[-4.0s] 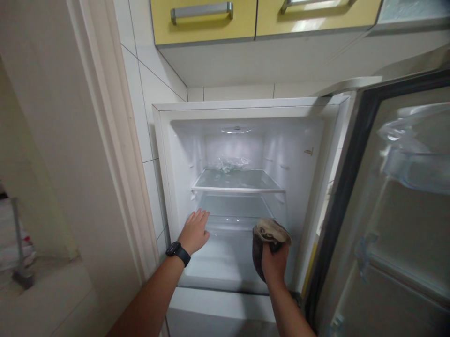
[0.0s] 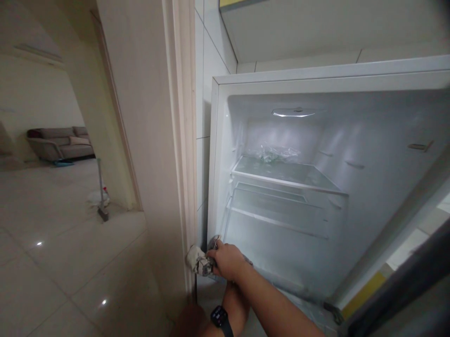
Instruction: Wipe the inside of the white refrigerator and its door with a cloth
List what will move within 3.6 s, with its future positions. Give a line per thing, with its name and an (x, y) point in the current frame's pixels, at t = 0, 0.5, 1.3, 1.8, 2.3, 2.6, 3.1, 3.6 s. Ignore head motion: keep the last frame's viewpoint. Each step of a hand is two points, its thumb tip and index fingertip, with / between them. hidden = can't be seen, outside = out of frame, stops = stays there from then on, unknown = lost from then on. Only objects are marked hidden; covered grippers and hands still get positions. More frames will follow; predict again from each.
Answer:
beige and gray cloth: (204, 259) (211, 258) (236, 222) (227, 258) (243, 220) (258, 205) (291, 214) (271, 223)
right hand: (214, 269)/(209, 256) (219, 257)/(212, 245) (233, 230)/(234, 222) (231, 259)/(229, 257) (250, 225)/(243, 218) (264, 209)/(257, 203) (298, 224)/(298, 212) (271, 236)/(272, 224)

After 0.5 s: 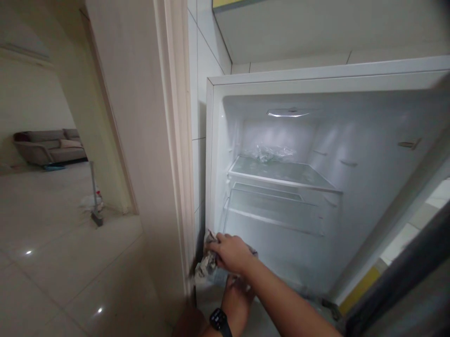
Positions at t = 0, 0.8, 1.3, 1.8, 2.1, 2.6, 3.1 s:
beige and gray cloth: (210, 259) (233, 222) (225, 259) (241, 220) (255, 205) (288, 212) (269, 221)
right hand: (217, 257)/(210, 246) (231, 230)/(232, 222) (230, 259)/(227, 257) (248, 224)/(240, 218) (261, 208)/(254, 202) (295, 222)/(295, 210) (269, 235)/(269, 223)

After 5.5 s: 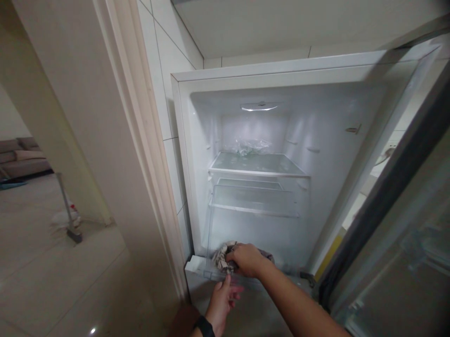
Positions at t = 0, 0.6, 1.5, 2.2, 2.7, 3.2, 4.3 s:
beige and gray cloth: (229, 256) (232, 261) (266, 266) (262, 266) (261, 265) (259, 261) (258, 204)
right hand: (236, 270)/(229, 264) (240, 273)/(235, 263) (278, 282)/(270, 263) (275, 285)/(268, 264) (274, 283)/(268, 263) (268, 273)/(262, 257) (257, 219)/(255, 204)

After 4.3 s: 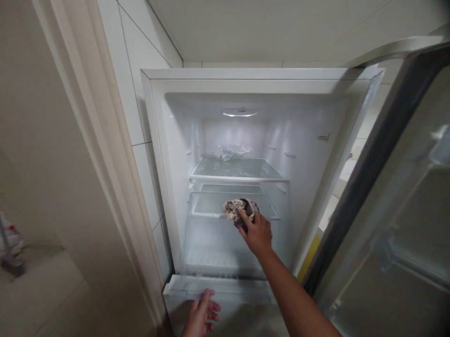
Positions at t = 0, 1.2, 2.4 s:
beige and gray cloth: (241, 211) (244, 210) (230, 270)
right hand: (240, 226)/(238, 211) (242, 212)/(239, 208) (226, 286)/(226, 276)

